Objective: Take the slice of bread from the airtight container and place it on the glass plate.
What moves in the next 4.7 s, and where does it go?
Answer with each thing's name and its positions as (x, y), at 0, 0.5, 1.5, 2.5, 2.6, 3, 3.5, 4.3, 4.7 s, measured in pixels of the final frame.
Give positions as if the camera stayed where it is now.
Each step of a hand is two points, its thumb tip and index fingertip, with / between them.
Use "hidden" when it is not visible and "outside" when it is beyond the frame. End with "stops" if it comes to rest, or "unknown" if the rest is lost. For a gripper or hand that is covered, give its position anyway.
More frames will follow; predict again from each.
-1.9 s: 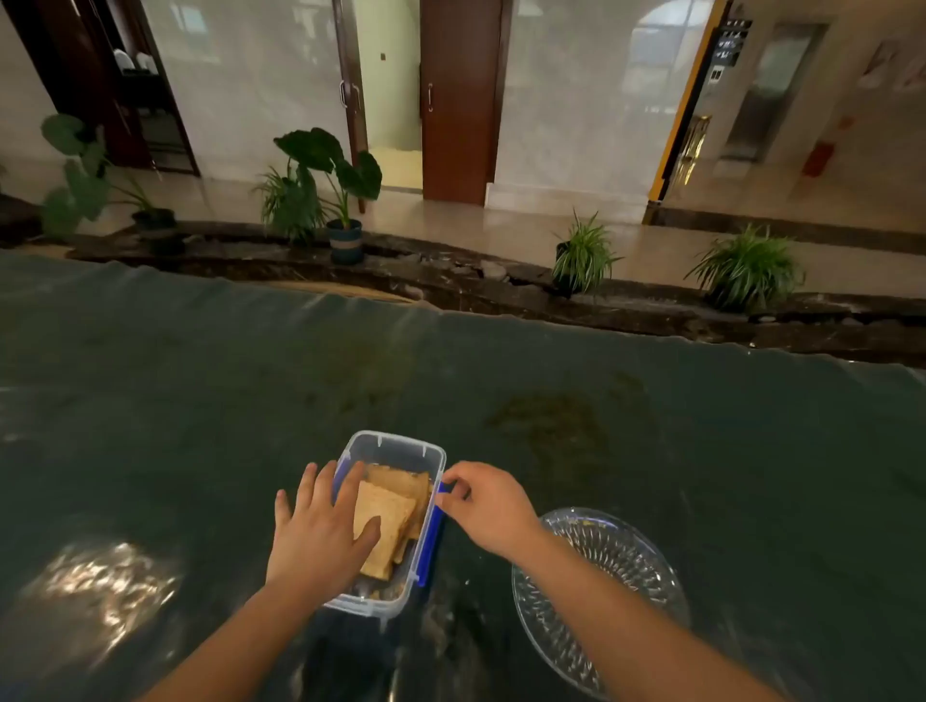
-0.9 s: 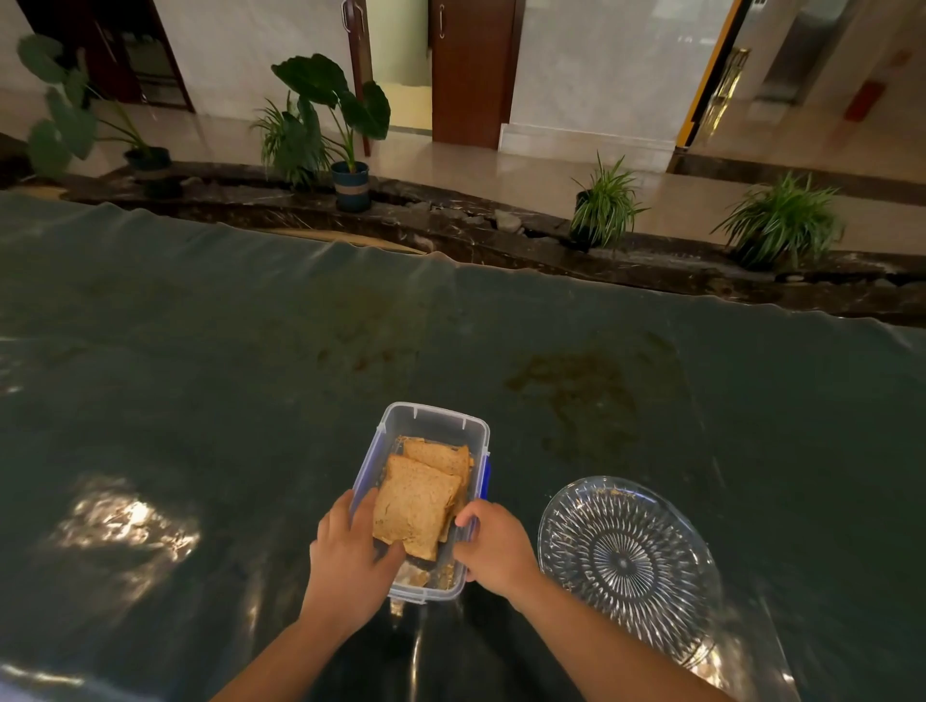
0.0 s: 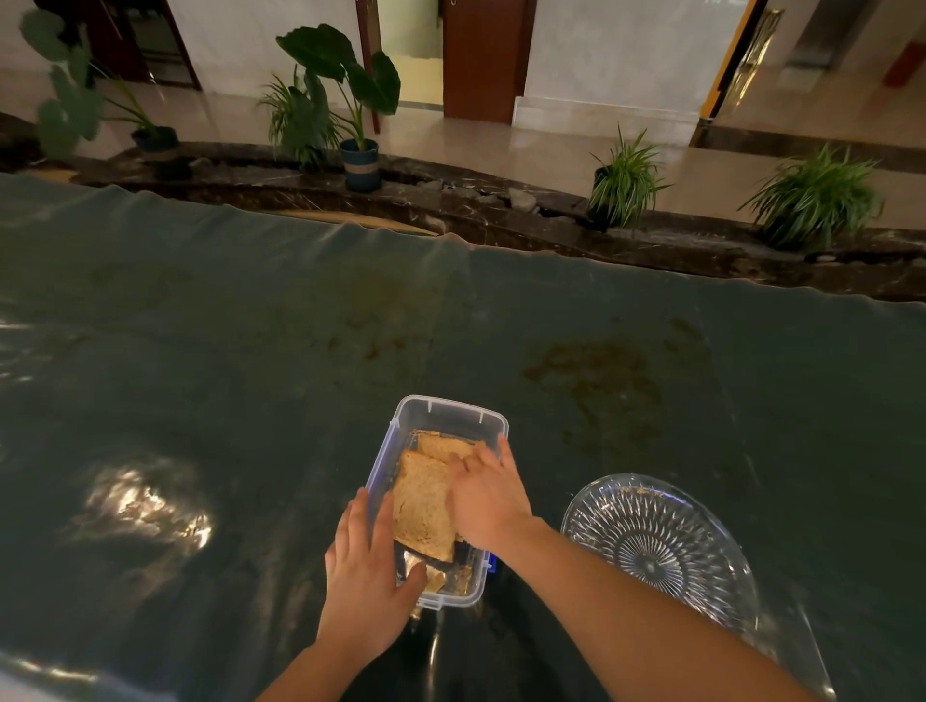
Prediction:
slice of toast bread: (428, 505) (425, 519) (680, 505) (661, 544) (662, 544) (665, 552) (665, 541) stops
slice of toast bread: hidden (430, 550) (642, 533) (625, 556) (626, 556) (628, 554) (622, 562) stops
slice of toast bread: (446, 453) (446, 453) (446, 453) (446, 453) (446, 453) (446, 453) (446, 453) (442, 491) (436, 506)
slice of toast bread: hidden hidden (435, 513) (435, 513) (435, 513) (435, 513) (435, 513) (435, 513) (413, 536)
left hand: (423, 556)/(386, 490) (417, 556)/(384, 492) (429, 559)/(396, 503) (425, 558)/(396, 506) stops
right hand: (449, 491)/(454, 458) (431, 503)/(438, 498) (673, 497)/(682, 496) (681, 546)/(690, 552) (682, 544)/(693, 548) (692, 562)/(700, 558) (559, 469)/(557, 452) (437, 508)/(446, 460) (425, 513)/(440, 476)

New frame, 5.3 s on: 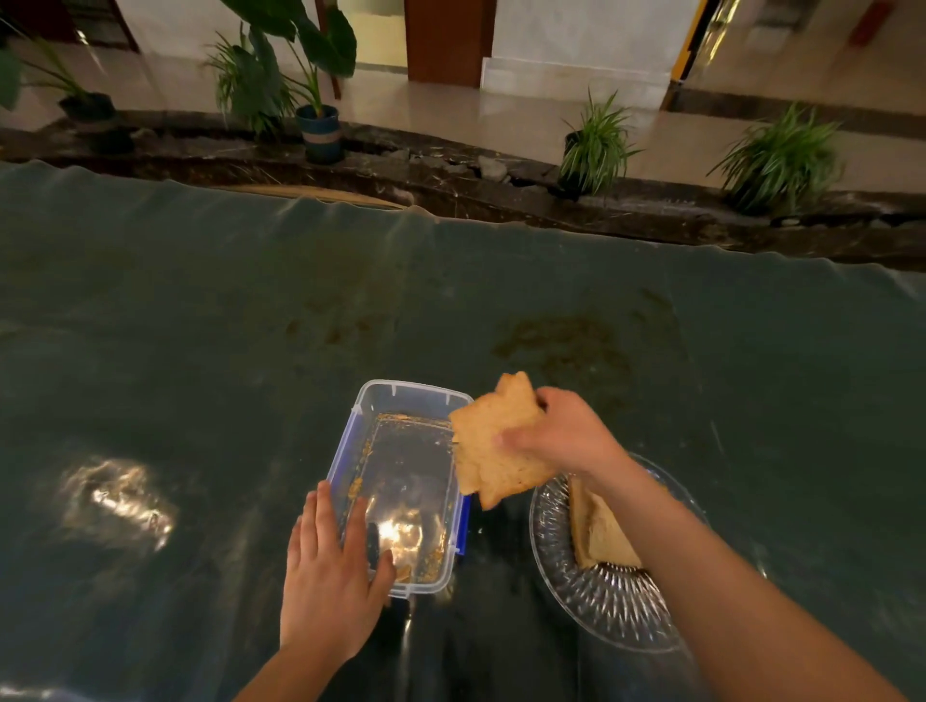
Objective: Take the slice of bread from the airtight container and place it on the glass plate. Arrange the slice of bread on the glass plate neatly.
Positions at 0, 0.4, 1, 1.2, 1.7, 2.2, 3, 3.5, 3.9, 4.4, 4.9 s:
slice of toast bread: (615, 530) (615, 530) (615, 530) (615, 530) (615, 530) (632, 478) (631, 483) (637, 489) (631, 496) stops
slice of toast bread: (502, 439) (633, 520) (648, 561) (648, 563) (653, 565) (649, 540) (646, 546) (659, 564) (652, 595) (654, 595) (644, 590)
slice of toast bread: (480, 456) (599, 534) (603, 547) (601, 547) (611, 542) (616, 516) (612, 522) (614, 537) (617, 559) stops
left hand: (386, 548)/(356, 498) (391, 544)/(360, 493) (529, 571)/(517, 517) (581, 574)/(578, 535) (599, 541)/(595, 502) (601, 529)/(606, 488) (601, 530)/(612, 495) (605, 539)/(605, 500) (608, 567)/(618, 526) (609, 565)/(619, 542) (604, 548)/(614, 529)
right hand: (495, 442)/(517, 420) (627, 524)/(640, 498) (656, 556)/(674, 539) (660, 554)/(674, 538) (651, 525)/(664, 529) (648, 501)/(658, 504) (641, 516)/(669, 487) (655, 541)/(683, 501) (656, 562)/(675, 536) (659, 564)/(676, 532) (645, 514)/(653, 501)

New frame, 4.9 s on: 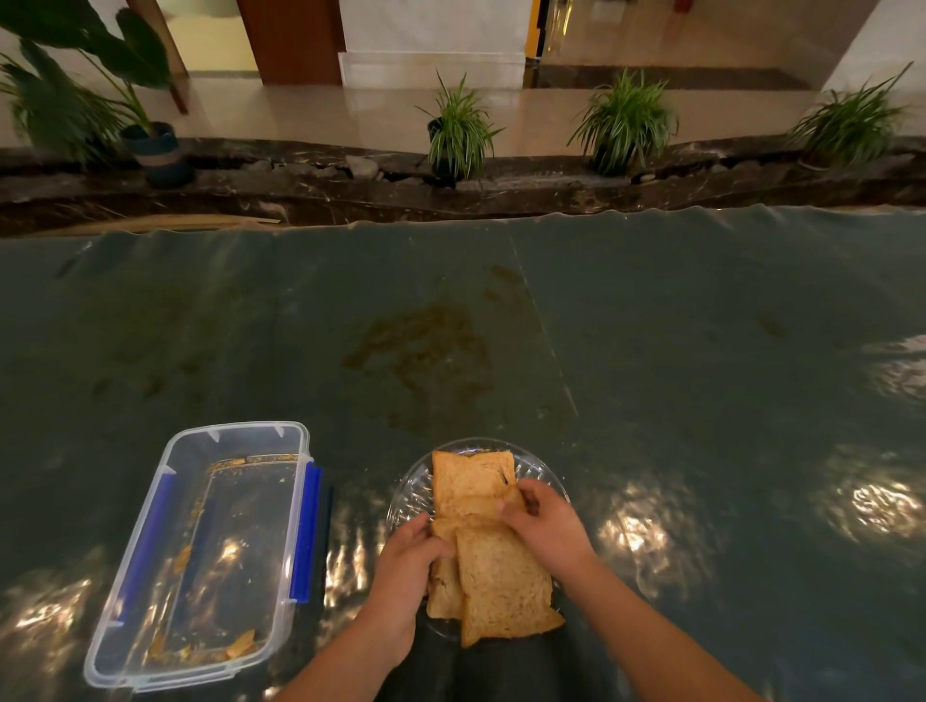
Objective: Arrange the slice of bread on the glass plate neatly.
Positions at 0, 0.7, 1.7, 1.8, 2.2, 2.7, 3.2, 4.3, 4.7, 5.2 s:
slice of toast bread: (505, 580) (502, 576) (506, 581) (513, 563) (527, 509) stops
slice of toast bread: (451, 567) (449, 563) (447, 569) (449, 560) (437, 525) (442, 518) (444, 519) (441, 527) stops
left hand: (451, 552)/(461, 528) (451, 564)/(462, 539) (440, 572)/(436, 535) (435, 555)/(430, 519) (408, 516)/(401, 489) (409, 514)/(396, 487) (418, 518)/(413, 490) (457, 604)/(459, 563) (439, 584)/(447, 556) (426, 550)/(411, 498)
right hand: (496, 502)/(510, 484) (507, 549)/(520, 502) (530, 552)/(536, 535) (538, 531)/(544, 514) (549, 484)/(552, 470) (544, 480)/(552, 463) (547, 486)/(553, 472) (526, 575)/(522, 580) (538, 572)/(535, 582) (557, 507)/(554, 485)

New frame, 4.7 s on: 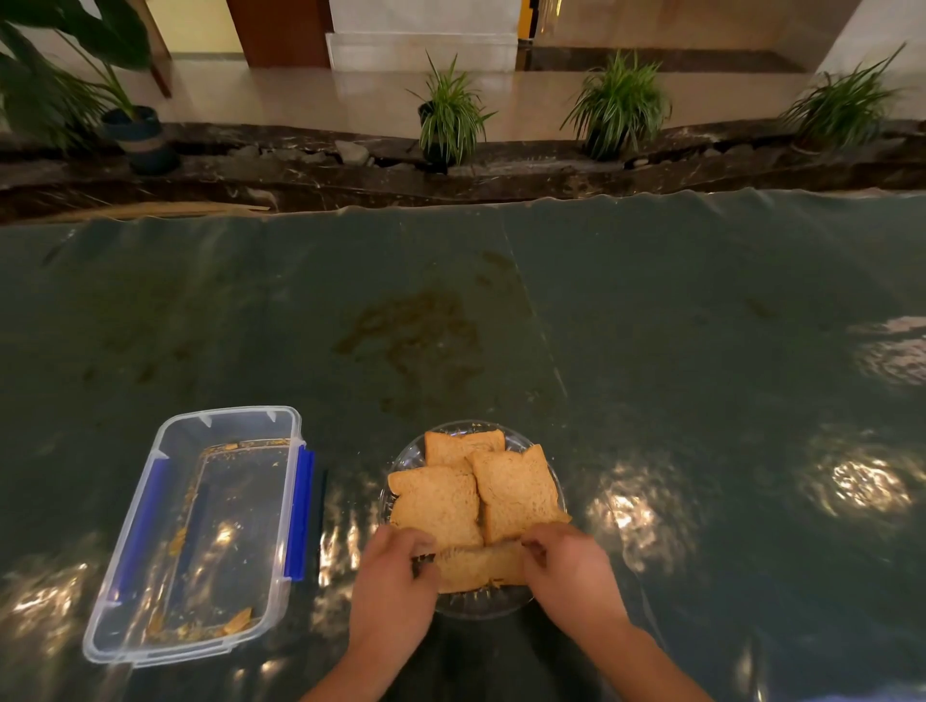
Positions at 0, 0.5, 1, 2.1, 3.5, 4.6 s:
left hand: (432, 561)/(439, 534) (418, 529)/(404, 479) (416, 526)/(395, 478) (420, 538)/(399, 487) (450, 593)/(457, 549) (417, 564)/(406, 518)
right hand: (528, 548)/(525, 558) (547, 486)/(544, 465) (545, 494)/(545, 468) (491, 445)/(497, 435) (547, 530)/(550, 502) (548, 524)/(552, 495)

